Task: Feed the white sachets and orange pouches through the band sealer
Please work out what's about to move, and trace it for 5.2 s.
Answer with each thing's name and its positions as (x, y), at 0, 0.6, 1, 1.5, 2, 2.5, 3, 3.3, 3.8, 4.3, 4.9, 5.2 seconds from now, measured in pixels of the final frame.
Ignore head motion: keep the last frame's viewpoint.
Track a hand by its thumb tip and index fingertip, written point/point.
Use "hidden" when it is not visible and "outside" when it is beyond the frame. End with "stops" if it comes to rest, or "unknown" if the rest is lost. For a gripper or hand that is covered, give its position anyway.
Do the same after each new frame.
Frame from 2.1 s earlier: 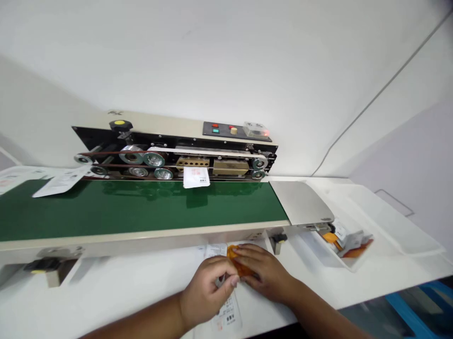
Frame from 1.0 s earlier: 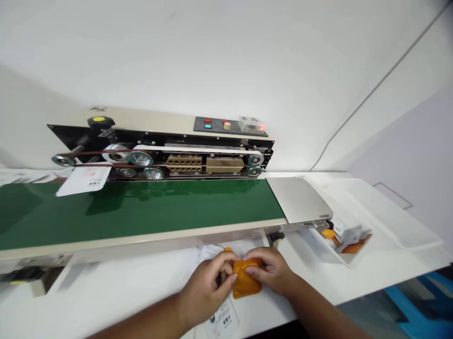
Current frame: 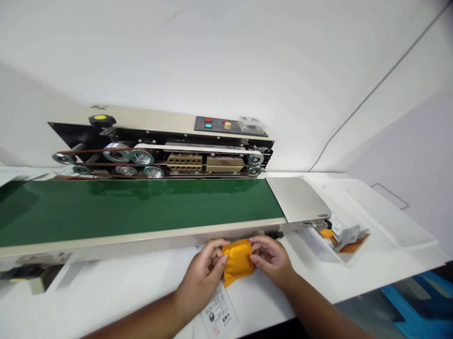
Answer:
orange pouch: (238, 258) (239, 257) (241, 283) (244, 276) (243, 270) (243, 263) (244, 263) (244, 264) stops
left hand: (228, 256)/(228, 248) (233, 264)/(232, 264) (236, 275)/(240, 265) (233, 266)/(236, 260) (234, 273)/(232, 276) (233, 269)/(225, 277) (234, 270)/(221, 278) (235, 273)/(223, 282) (240, 280)/(226, 289) (242, 285)/(231, 292) (240, 282)/(230, 292) (239, 278)/(230, 290)
right hand: (251, 257)/(247, 243) (247, 266)/(243, 256) (243, 272)/(239, 269) (246, 260)/(244, 261) (248, 261)/(248, 261) (250, 261)/(251, 264) (252, 260)/(252, 265) (251, 261)/(251, 264) (252, 262)/(250, 263) (252, 263)/(248, 263) (252, 263)/(249, 263) (252, 263)/(248, 256)

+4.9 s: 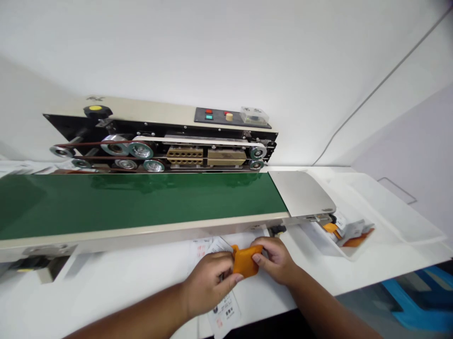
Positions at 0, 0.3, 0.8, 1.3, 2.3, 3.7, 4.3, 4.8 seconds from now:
orange pouch: (246, 262) (246, 261) (244, 253) (244, 253) (246, 259) (245, 259) (245, 260) (252, 279)
left hand: (242, 274)/(232, 284) (241, 270)/(232, 282) (233, 256)/(223, 271) (233, 259)/(226, 272) (232, 259)/(234, 262) (233, 257)/(234, 264) (232, 257)/(234, 263) (232, 262)/(236, 270)
right hand: (253, 256)/(251, 256) (254, 256)/(249, 249) (258, 249)/(255, 242) (255, 249)/(252, 235) (253, 253)/(253, 249) (259, 260)/(243, 248) (257, 258)/(241, 247) (259, 280)/(233, 249)

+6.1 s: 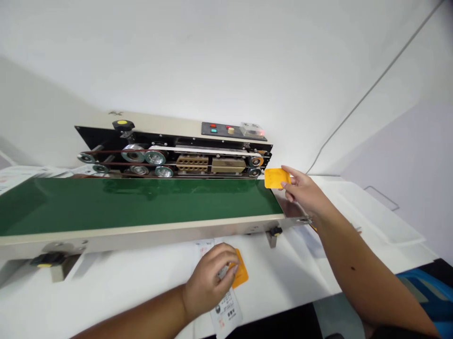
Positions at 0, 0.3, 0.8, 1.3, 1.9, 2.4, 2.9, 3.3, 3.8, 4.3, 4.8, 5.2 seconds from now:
orange pouch: (277, 178) (269, 175) (277, 175) (266, 174) (29, 177) stops
white printed sachet: hidden hidden hidden hidden hidden hidden (239, 251) (239, 254) (279, 223) (269, 172) (249, 174) (249, 174)
left hand: (234, 266)/(240, 269) (235, 266)/(240, 271) (236, 265)/(240, 270) (236, 267)/(240, 272) (229, 260)/(233, 256) (230, 258)/(235, 259) (229, 270)/(237, 248) (225, 254)/(223, 255) (232, 264)/(232, 256) (236, 270)/(236, 277) (237, 272)/(237, 280) (228, 252)/(230, 259)
right hand: (281, 184)/(283, 166) (273, 180)/(277, 163) (283, 176)/(288, 171) (268, 174)/(277, 166) (240, 293)/(225, 264) (231, 266)/(227, 266) (252, 248)/(244, 238) (252, 250)/(243, 243) (283, 215)/(282, 216) (277, 176)/(277, 175) (275, 188)/(273, 182) (236, 306)/(221, 286)

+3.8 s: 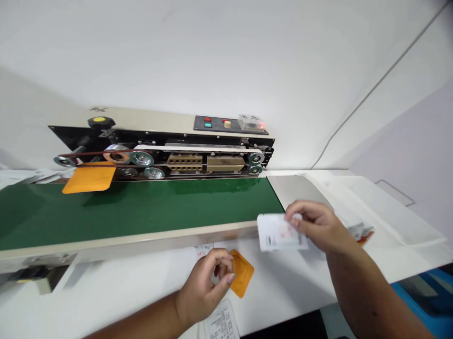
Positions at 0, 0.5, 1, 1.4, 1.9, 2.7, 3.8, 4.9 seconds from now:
orange pouch: (241, 273) (241, 273) (241, 273) (238, 275) (241, 271) (245, 264) (242, 266) (278, 226)
white printed sachet: (282, 232) (270, 171) outside stops
left hand: (230, 274)/(231, 265) (235, 279)/(235, 287) (236, 282)/(236, 291) (226, 260)/(228, 267) (226, 264)/(229, 264) (234, 265)/(236, 261) (229, 257)/(232, 255) (237, 282)/(240, 277)
right hand: (287, 220)/(285, 221) (279, 175)/(280, 173) (277, 189)/(275, 182) (235, 319)/(219, 295) (239, 270)/(224, 270) (249, 249)/(238, 249) (251, 252)/(248, 251) (271, 240)/(271, 232)

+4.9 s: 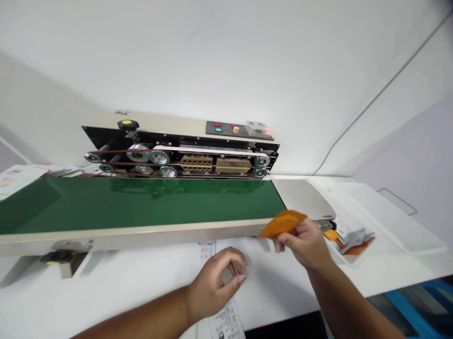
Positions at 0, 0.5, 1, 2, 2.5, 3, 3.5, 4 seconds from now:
orange pouch: (282, 224) (292, 177) (271, 176) (264, 177) (283, 174) (269, 174) (279, 168) (266, 174)
left hand: (243, 275)/(245, 270) (242, 272)/(244, 271) (242, 273)/(243, 277) (243, 275)/(243, 283) (244, 280)/(244, 288) (246, 285)/(245, 291) stops
right hand: (276, 235)/(276, 228) (297, 181)/(294, 177) (278, 177)/(276, 172) (274, 176)/(271, 171) (292, 175)/(292, 168) (280, 176)/(276, 170) (285, 172)/(283, 169) (274, 176)/(278, 164)

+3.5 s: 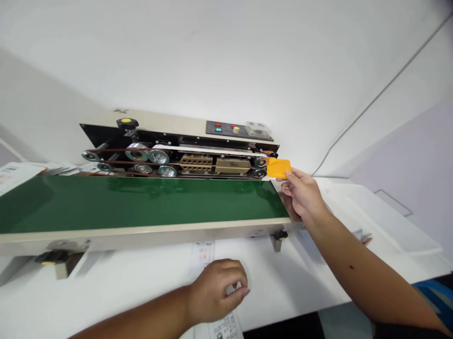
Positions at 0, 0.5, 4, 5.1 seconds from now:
orange pouch: (279, 169) (266, 175) (18, 175) (18, 175)
white printed sachet: (203, 253) (203, 253) (257, 290) (247, 278)
left hand: (247, 289)/(245, 294) (246, 288)/(245, 294) (250, 305)/(259, 283) (241, 265)/(248, 255)
right hand: (285, 173)/(282, 169) (274, 176)/(278, 164) (262, 297)/(245, 290) (264, 293)/(250, 287)

